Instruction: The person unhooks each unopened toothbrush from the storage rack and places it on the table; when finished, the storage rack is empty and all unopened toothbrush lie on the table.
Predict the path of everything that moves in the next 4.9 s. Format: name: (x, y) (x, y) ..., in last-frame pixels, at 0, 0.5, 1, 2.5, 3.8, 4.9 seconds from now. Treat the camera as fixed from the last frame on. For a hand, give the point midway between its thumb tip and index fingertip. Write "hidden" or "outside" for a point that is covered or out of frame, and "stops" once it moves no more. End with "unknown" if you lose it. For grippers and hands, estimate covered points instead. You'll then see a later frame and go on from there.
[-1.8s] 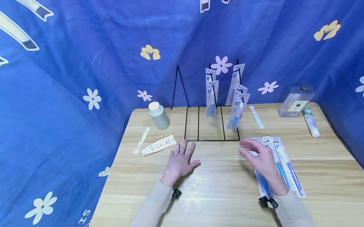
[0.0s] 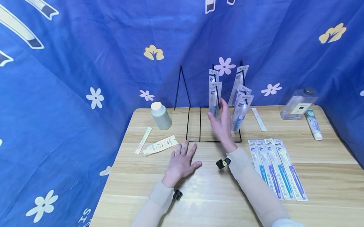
packaged blue toothbrush: (214, 100) (214, 102) (216, 104) (228, 137) (301, 168) (301, 168)
right hand: (205, 106) (205, 110) (207, 111) (222, 140) (297, 162) (298, 165)

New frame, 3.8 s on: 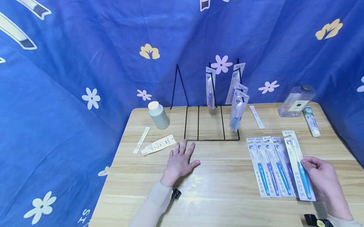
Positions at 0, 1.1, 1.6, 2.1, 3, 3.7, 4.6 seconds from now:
right hand: (295, 160) (296, 162) (295, 163) (289, 155) (212, 130) (204, 99) (201, 94)

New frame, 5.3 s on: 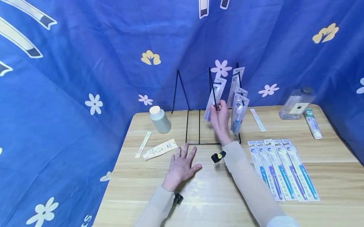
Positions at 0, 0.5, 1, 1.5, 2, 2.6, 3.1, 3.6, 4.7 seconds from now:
packaged purple toothbrush: (215, 99) (213, 116) (212, 137) (230, 157) (268, 169) (315, 167) (315, 170) (311, 167) (310, 168)
right hand: (204, 105) (202, 119) (202, 137) (221, 156) (261, 165) (312, 160) (311, 162) (306, 160) (306, 156)

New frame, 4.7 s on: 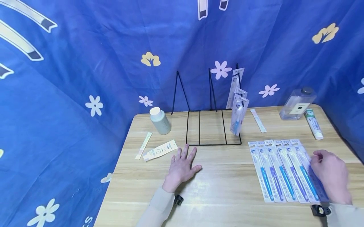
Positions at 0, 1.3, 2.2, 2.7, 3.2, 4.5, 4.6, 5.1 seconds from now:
packaged blue toothbrush: (240, 116) (240, 116) (239, 115) (248, 117) (274, 125) (327, 169) (327, 169) (323, 168)
right hand: (307, 157) (231, 123) (229, 122) (237, 124) (265, 131) (326, 162) (325, 163) (322, 164)

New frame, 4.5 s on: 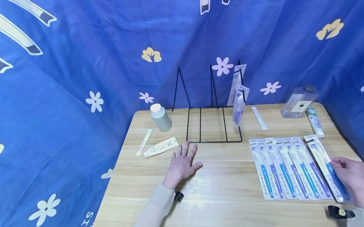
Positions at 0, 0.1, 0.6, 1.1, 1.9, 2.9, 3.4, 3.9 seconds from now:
right hand: (327, 161) (326, 161) (323, 162) (322, 164) (321, 160) (244, 125) (230, 114) (231, 111)

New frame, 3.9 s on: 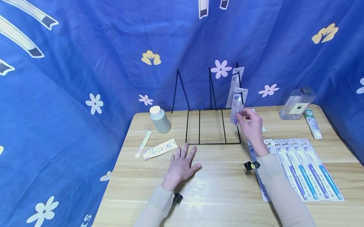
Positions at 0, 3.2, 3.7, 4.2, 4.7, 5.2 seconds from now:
packaged purple toothbrush: (238, 107) hidden hidden (334, 171) stops

